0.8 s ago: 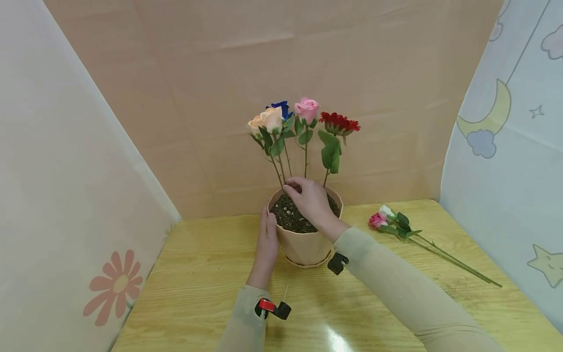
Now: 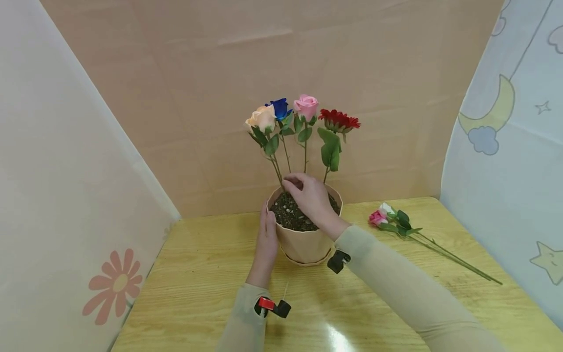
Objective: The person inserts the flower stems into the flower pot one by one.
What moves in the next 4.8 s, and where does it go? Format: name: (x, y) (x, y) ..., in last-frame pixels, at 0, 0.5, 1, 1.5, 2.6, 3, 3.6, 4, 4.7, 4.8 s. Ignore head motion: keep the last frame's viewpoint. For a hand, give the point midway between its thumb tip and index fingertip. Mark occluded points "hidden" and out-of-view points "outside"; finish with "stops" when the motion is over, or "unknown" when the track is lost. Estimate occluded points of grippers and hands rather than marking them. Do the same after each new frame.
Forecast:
right hand: (288, 180) (310, 183) (366, 193) (407, 205) (451, 237) (458, 242) (455, 247) (453, 251) (454, 248) (455, 245)

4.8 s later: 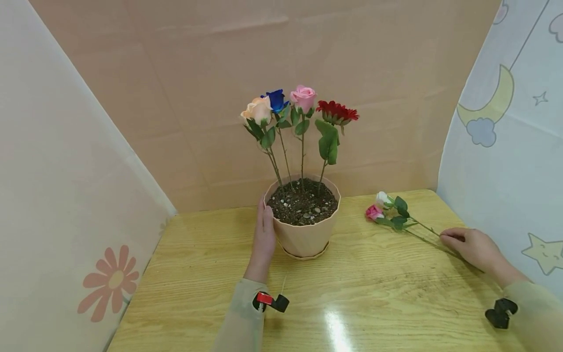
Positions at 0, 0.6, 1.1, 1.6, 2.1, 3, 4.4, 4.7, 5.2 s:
white rose: (419, 223) (414, 198) (405, 187) (396, 178) (389, 169) (341, 144) (295, 153) (293, 155) (290, 156)
right hand: (451, 238) (441, 219) (421, 210) (406, 206) (392, 201) (343, 176) (297, 173) (296, 174) (294, 176)

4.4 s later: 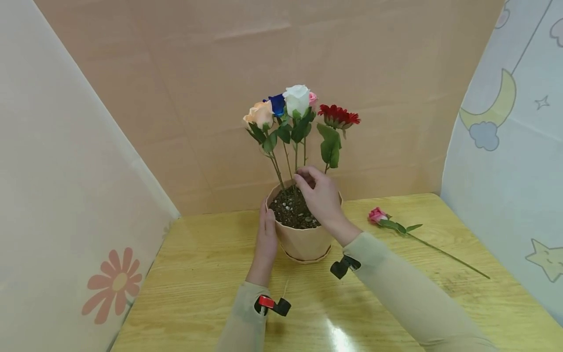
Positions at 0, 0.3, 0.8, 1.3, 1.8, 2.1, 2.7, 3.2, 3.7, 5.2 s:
right hand: (298, 176) (298, 177) (295, 179) (294, 182) (294, 182) (295, 183) (294, 182) (297, 180) (309, 186) (408, 212)

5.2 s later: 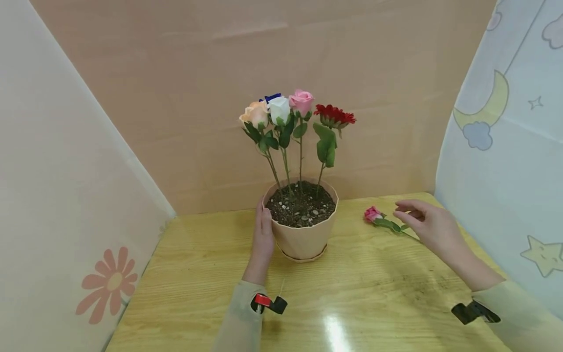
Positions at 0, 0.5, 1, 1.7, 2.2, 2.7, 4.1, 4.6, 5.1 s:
deep pink rose: (412, 237) (412, 237) (412, 237) (412, 237) (412, 237) (413, 238) (411, 227) (405, 214) (395, 200)
right hand: (403, 211) (423, 219) (434, 231) (441, 242) (436, 245) (432, 248) (432, 241) (421, 227) (410, 217)

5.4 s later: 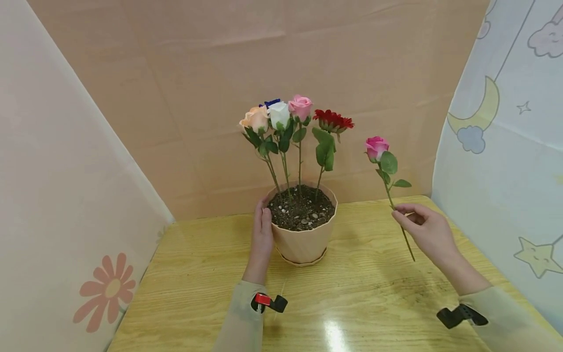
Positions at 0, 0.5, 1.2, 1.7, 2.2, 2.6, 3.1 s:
deep pink rose: (389, 196) (378, 182) (341, 156) (317, 154) (304, 162) (301, 165) (301, 168)
right hand: (401, 213) (386, 204) (344, 178) (319, 172) (306, 175) (305, 182) (304, 185)

